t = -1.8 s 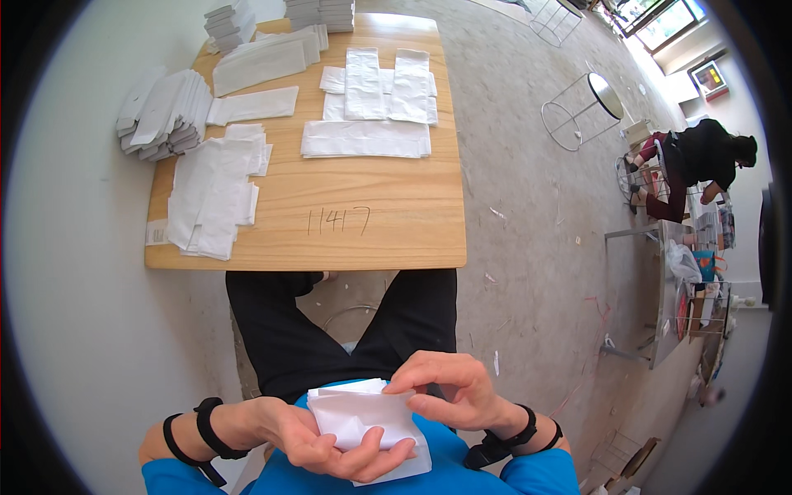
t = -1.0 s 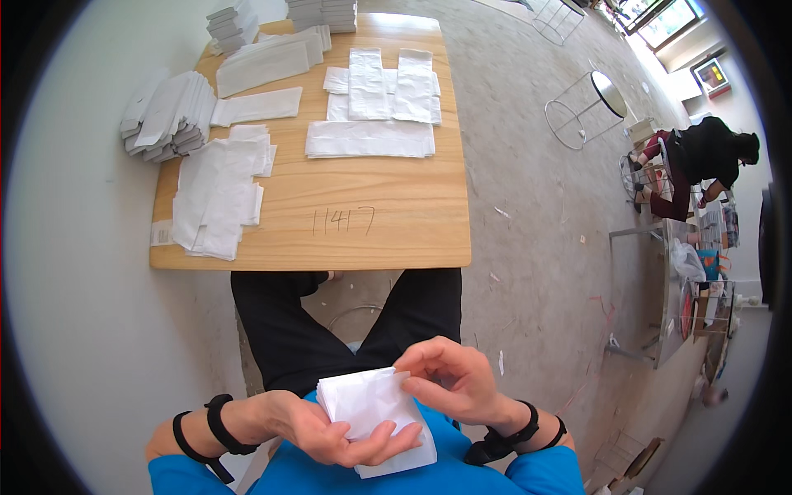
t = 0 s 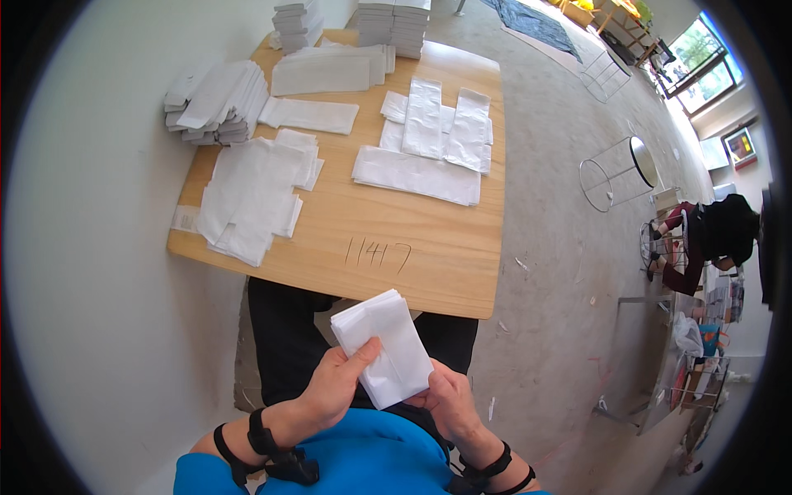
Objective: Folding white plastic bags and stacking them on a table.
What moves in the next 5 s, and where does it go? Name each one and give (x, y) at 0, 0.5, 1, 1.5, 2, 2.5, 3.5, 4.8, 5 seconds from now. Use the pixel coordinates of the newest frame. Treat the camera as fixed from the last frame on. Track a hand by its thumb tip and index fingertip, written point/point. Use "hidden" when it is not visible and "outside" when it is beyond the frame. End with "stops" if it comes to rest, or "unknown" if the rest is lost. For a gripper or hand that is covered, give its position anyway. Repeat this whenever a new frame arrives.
stack of folded white plastic bags: (381, 348) (386, 342) (389, 345) (397, 353) (388, 340) (394, 351) (390, 344) (406, 376) (406, 376)
left hand: (373, 338)/(390, 340) (373, 326)/(391, 319) (379, 329)/(395, 320) (365, 315)/(407, 321) (337, 295)/(405, 307) (341, 304)/(403, 315) (382, 335)/(398, 325) (403, 371)/(420, 371) (402, 371)/(420, 370)
right hand: (422, 374)/(406, 356) (415, 369)/(407, 358) (440, 367)/(444, 345) (429, 324)/(435, 314) (449, 353)/(453, 349) (437, 330)/(438, 325) (427, 396)/(436, 368) (435, 362)/(445, 353) (433, 359)/(437, 351)

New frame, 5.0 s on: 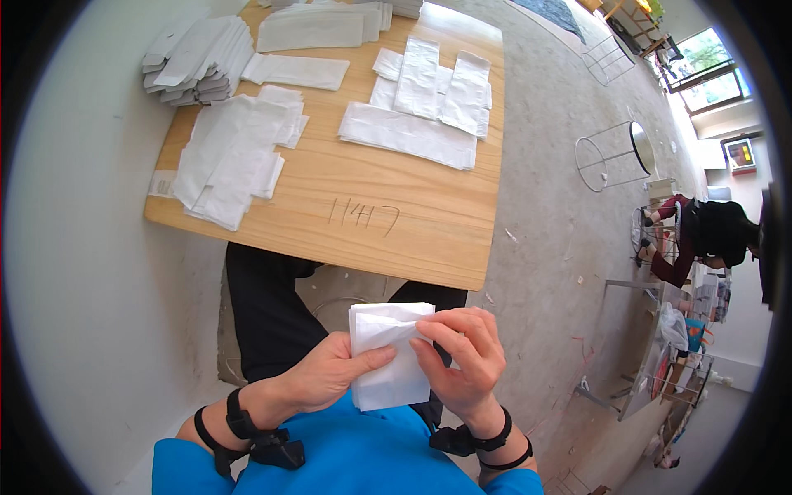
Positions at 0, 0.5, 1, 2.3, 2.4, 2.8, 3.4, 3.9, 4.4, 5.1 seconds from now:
stack of folded white plastic bags: (391, 354) (387, 351) (388, 344) (370, 307) (371, 313) (379, 336) (404, 319) (385, 334) (373, 329) (367, 330)
left hand: (386, 347)/(406, 346) (387, 347)/(404, 349) (386, 353)/(404, 349) (349, 276)/(363, 265) (353, 282)/(367, 271) (366, 310)/(381, 302) (328, 331)/(324, 302) (367, 361)/(389, 359) (361, 373)/(380, 352) (276, 369)/(353, 351)
right hand: (421, 336)/(426, 327) (414, 331)/(419, 316) (413, 364)/(415, 354) (415, 373)/(437, 281) (396, 374)/(446, 287) (402, 362)/(391, 350) (420, 328)/(419, 316) (390, 356)/(388, 331) (412, 370)/(436, 352) (407, 389)/(420, 400)

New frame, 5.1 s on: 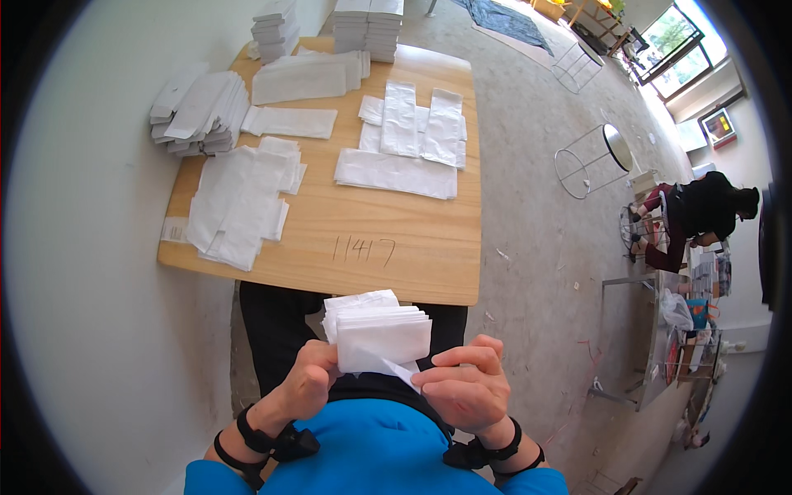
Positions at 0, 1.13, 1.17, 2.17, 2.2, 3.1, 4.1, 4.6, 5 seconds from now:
left hand: (307, 372)/(369, 362) (326, 341)/(377, 343) (335, 345)/(377, 345) (354, 321)/(379, 322) (358, 322)/(383, 325) (379, 336)/(400, 350) (379, 368)/(383, 360) (370, 384)/(379, 363) (335, 371)/(372, 362)
right hand: (419, 383)/(430, 388) (413, 399)/(413, 393) (416, 400)/(417, 393) (396, 371)/(389, 372) (395, 371)/(386, 371) (409, 362)/(413, 354) (409, 396)/(414, 378) (414, 368)/(422, 357) (411, 378)/(420, 371)

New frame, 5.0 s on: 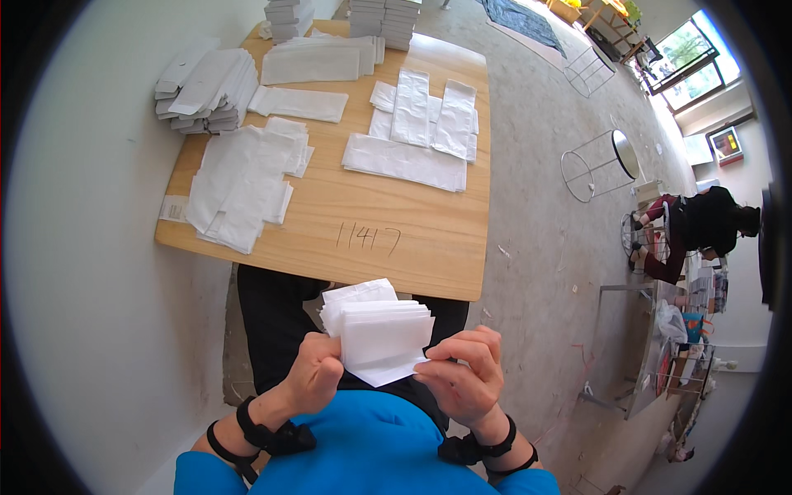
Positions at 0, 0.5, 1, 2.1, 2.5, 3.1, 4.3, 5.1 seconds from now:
left hand: (336, 365)/(372, 356) (380, 371)/(384, 350) (374, 367)/(380, 349) (369, 373)/(375, 354) (376, 374)/(383, 354) (371, 377)/(377, 359) stops
right hand: (413, 375)/(423, 368) (413, 388)/(430, 363) (418, 383)/(430, 363) (407, 400)/(417, 378) (407, 370)/(420, 351) (407, 373)/(418, 363) (412, 361)/(425, 347) (408, 397)/(415, 377)

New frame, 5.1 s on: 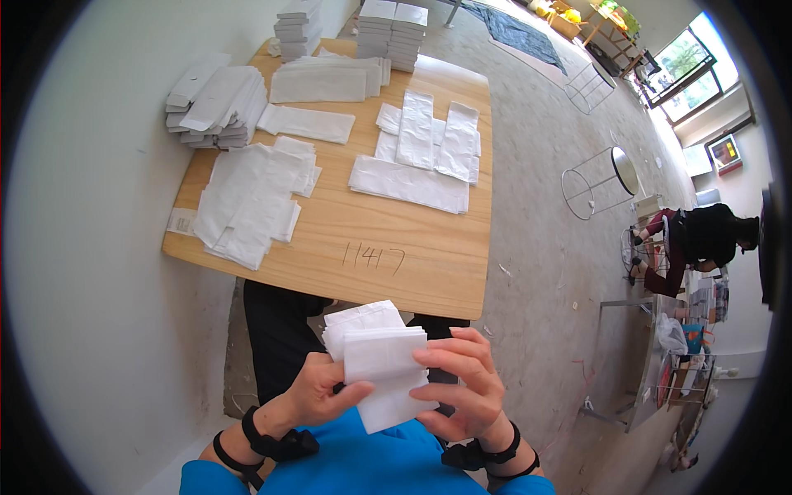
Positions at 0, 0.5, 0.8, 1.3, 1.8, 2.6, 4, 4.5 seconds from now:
left hand: (375, 392)/(379, 376) (376, 396)/(383, 379) (383, 394)/(389, 375) (381, 390)/(386, 377) (379, 391)/(387, 376) (382, 397)/(388, 380) (344, 414)/(390, 362) (348, 417)/(390, 362)
right hand: (413, 409)/(419, 390) (415, 406)/(423, 394) (415, 394)/(430, 370) (422, 382)/(433, 361) (421, 388)/(431, 360) (417, 380)/(427, 353) (409, 407)/(411, 396) (411, 405)/(411, 399)

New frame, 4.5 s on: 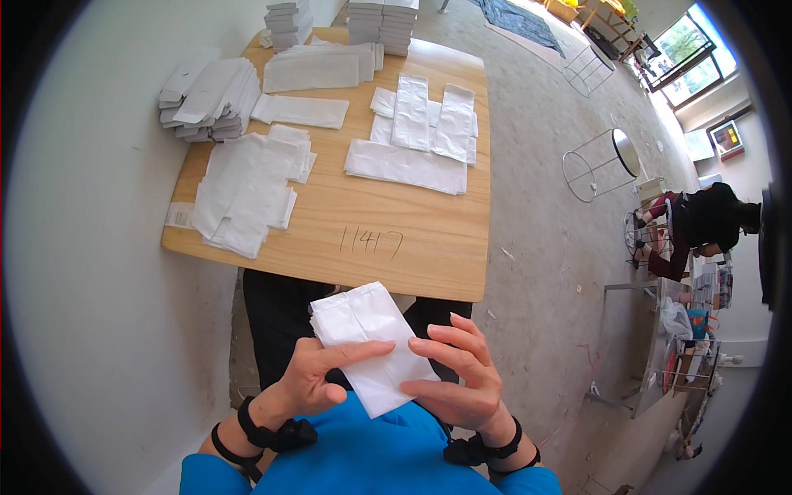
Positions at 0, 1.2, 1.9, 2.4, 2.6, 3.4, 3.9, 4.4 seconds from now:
stack of folded white plastic bags: (372, 346) (362, 314) (384, 307) (384, 290) (389, 280) (403, 278) (416, 276) (395, 323)
left hand: (342, 403)/(386, 346) (367, 327)/(371, 302) (356, 296)/(367, 271) (348, 281)/(351, 260) (348, 271)/(354, 263) (353, 268)/(396, 273) (408, 271)/(419, 261) (392, 315)/(407, 304)
right hand: (409, 390)/(409, 384) (405, 336)/(392, 310) (413, 328)/(410, 311) (412, 301)/(408, 291) (413, 284)/(408, 275) (414, 279)/(411, 273) (439, 295)/(440, 282) (476, 317)/(501, 278)

